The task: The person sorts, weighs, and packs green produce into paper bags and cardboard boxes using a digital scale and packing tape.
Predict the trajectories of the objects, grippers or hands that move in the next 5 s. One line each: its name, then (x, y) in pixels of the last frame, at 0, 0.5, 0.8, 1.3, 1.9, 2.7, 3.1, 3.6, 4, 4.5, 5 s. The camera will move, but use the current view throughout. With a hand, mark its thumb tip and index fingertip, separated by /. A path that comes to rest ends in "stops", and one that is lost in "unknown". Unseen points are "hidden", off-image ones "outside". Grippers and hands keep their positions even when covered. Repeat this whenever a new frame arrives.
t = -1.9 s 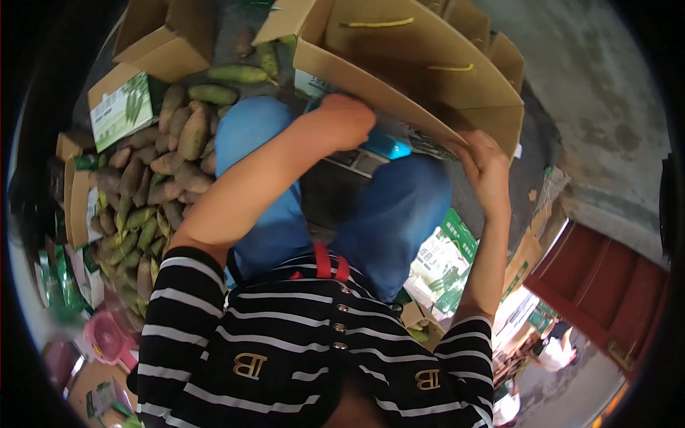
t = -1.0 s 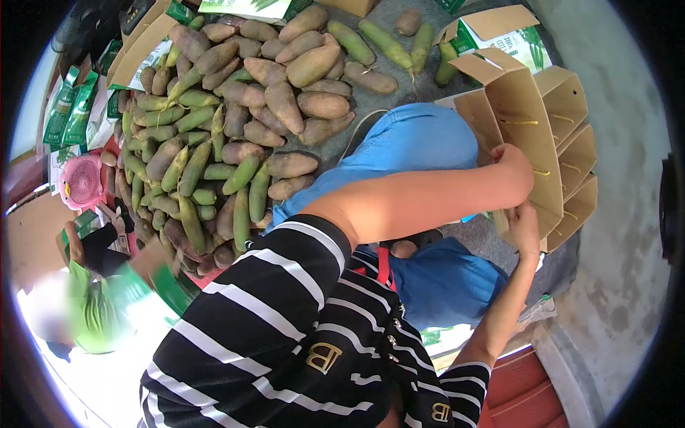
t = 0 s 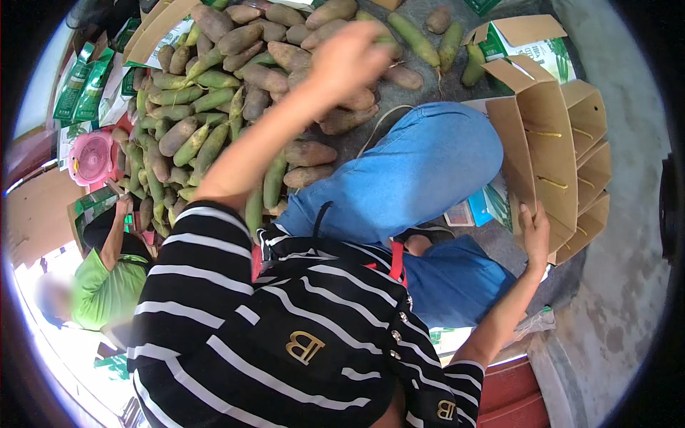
cardboard box with yellow handles: (541, 155) (538, 160) (533, 173) (536, 172) (540, 175) (529, 178) (529, 178) (538, 161) (545, 161) (537, 172) (536, 164)
long green radish: (211, 150) (211, 150) (224, 124) (584, 111) (535, 183) hidden hidden hidden hidden hidden hidden
green radish: hidden hidden hidden hidden hidden hidden (246, 154) (249, 139) (507, 91) (540, 188) hidden
left hand: (387, 51)/(384, 31) (203, 135)/(204, 125) (216, 129)/(214, 124) (567, 55)/(563, 28) (514, 191)/(526, 172) (545, 199)/(556, 182) (262, 105)/(256, 91) (260, 147)/(245, 150) (492, 120)/(515, 75) (363, 92)/(357, 71) (235, 211)/(224, 205)
right hand: (525, 206)/(529, 200) (524, 209)/(529, 203) (525, 206)/(534, 204) (518, 205)/(526, 204) (522, 202)/(528, 203) (475, 347)/(478, 343) (548, 305)/(556, 297) (527, 204)/(537, 195) stops

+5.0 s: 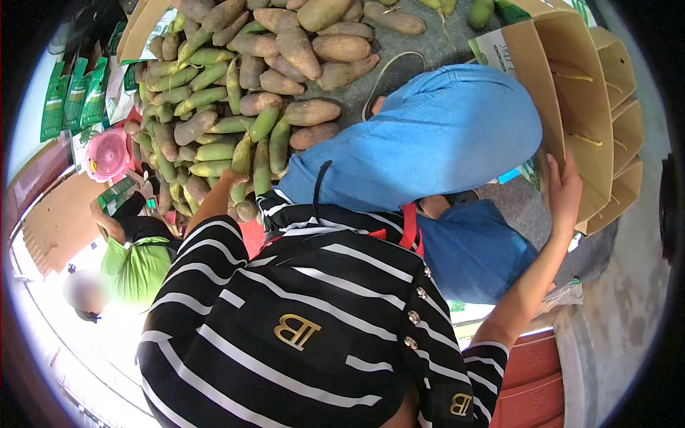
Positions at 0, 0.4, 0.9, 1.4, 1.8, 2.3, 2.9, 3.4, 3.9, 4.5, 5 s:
long green radish: (242, 160) (248, 155) (567, 41) (591, 117) hidden hidden hidden hidden hidden hidden hidden
smooth green radish: (264, 121) (264, 121) (264, 121) (264, 121) (264, 121) (263, 125) outside (573, 172) stops
thick brown radish: hidden hidden hidden hidden hidden hidden (344, 124) (344, 124) (322, 103) outside (564, 110)
left hand: (246, 180)/(236, 176) (257, 146)/(255, 152) (534, 43)/outside (566, 173)/(581, 135) (546, 155)/(551, 135) (276, 116)/(275, 105) unknown

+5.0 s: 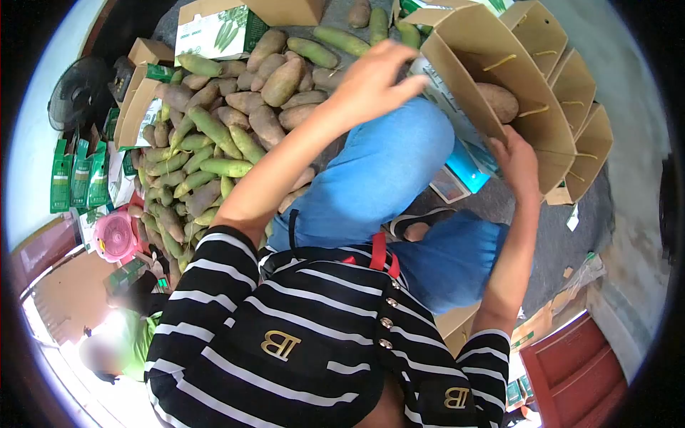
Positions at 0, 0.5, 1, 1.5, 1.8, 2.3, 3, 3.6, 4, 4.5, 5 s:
cardboard box with yellow handles: (458, 324) (458, 324) (458, 324) (458, 324) (458, 324) (458, 324) (488, 310) (589, 212) (585, 217) stops
long green radish: hidden (236, 206) (236, 211) (379, 15) (534, 118) (526, 129) (488, 111) (488, 111) (488, 111) (488, 111) hidden
left hand: (424, 86)/(418, 53) (232, 198)/(221, 189) (250, 201)/(237, 186) (358, 18)/outside (505, 122)/(516, 65) (465, 147)/(474, 120) (463, 149)/(474, 125) (464, 144)/(472, 118) (461, 144)/(469, 120) (456, 139)/(463, 115) (471, 138)/(476, 113)
right hand: (496, 140)/(503, 132) (492, 137)/(499, 127) (492, 137)/(499, 125) (494, 141)/(501, 131) (493, 143)/(501, 136) (519, 147)/(527, 140) (466, 326)/(467, 330) (559, 228)/(561, 232) (557, 237)/(561, 232) (551, 234)/(546, 222) (532, 230)/(530, 223)

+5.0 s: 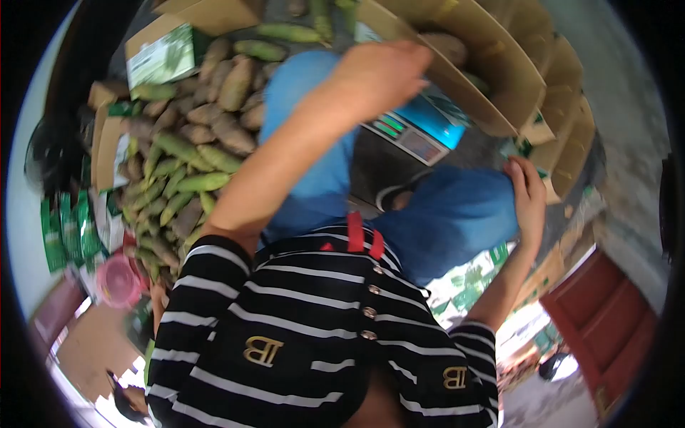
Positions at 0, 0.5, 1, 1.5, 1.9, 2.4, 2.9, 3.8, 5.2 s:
cardboard box with yellow handles: (460, 59) (460, 59) (460, 59) (460, 59) (460, 59) (460, 59) (460, 59) (448, 59) (455, 297)
thick green radish: (218, 158) (218, 158) (238, 166) outside (469, 26) (449, 36) (419, 9) (515, 335) (515, 335)
left hand: (421, 83)/(420, 57) (208, 115)/(197, 111) (229, 150)/(217, 162) (247, 19)/(196, 3) (439, 26)/outside (406, 41)/(416, 23) (418, 51)/(429, 36) (430, 59)/(440, 49) (498, 246)/(504, 247)
right hand: (515, 166)/(512, 160) (498, 150)/(499, 149) (488, 146)/(491, 143) (489, 144)/(493, 141) (501, 155)/(503, 149) (491, 139)/(493, 134) (493, 112)/(492, 105) (512, 46)/(525, 33) (451, 322)/(447, 324)

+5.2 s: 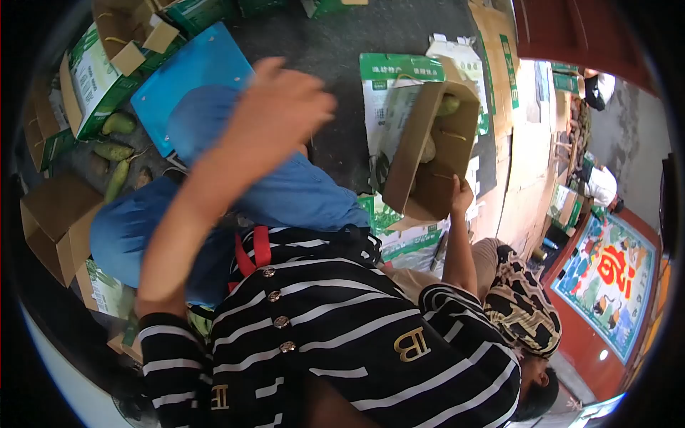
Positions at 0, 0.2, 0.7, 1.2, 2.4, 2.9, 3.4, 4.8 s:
cardboard box with yellow handles: (433, 150) (445, 171) (447, 187) (444, 189) (444, 189) (444, 189) hidden hidden
cardboard box with yellow handles: (334, 5) (334, 5) (334, 5) (334, 5) (353, 52) (245, 33) (94, 110) (91, 130)
left hand: (315, 115)/(325, 104) (186, 110)/(186, 91) (133, 123)/(130, 109) (140, 124)/(133, 112) (140, 128)/(131, 117) (145, 147)/(136, 139) (167, 153)/(157, 144) (175, 147)/(170, 131)
right hand: (455, 173)/(456, 177) (458, 199)/(458, 206) (450, 217)/(448, 225) (453, 93)/(461, 78) (403, 92)/(423, 84) (355, 65)/(353, 52) (157, 104)/(150, 95) unknown

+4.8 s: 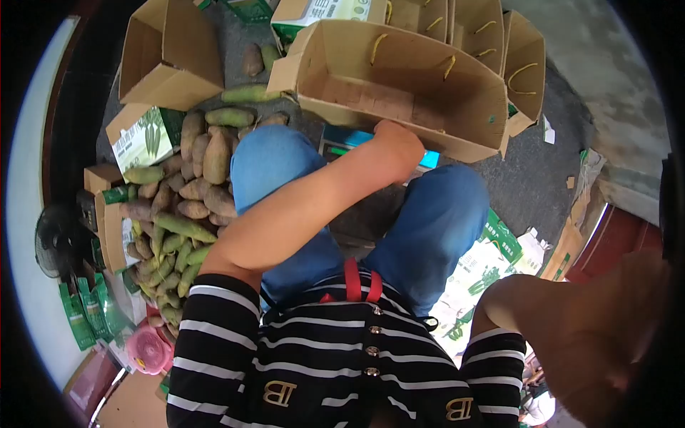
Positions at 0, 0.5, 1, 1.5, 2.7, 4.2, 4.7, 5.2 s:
cardboard box with yellow handles: (398, 91) (404, 94) (410, 91) (413, 90) (405, 97) (459, 114) (468, 123) (462, 109)
cardboard box with yellow handles: hidden hidden hidden hidden hidden (536, 343) (536, 343) (490, 281)
left hand: (398, 176)/(401, 158) (403, 175)/(404, 157) (401, 172)/(404, 154) (401, 172)/(404, 153) (403, 171)/(405, 154) (406, 170)/(410, 147) stops

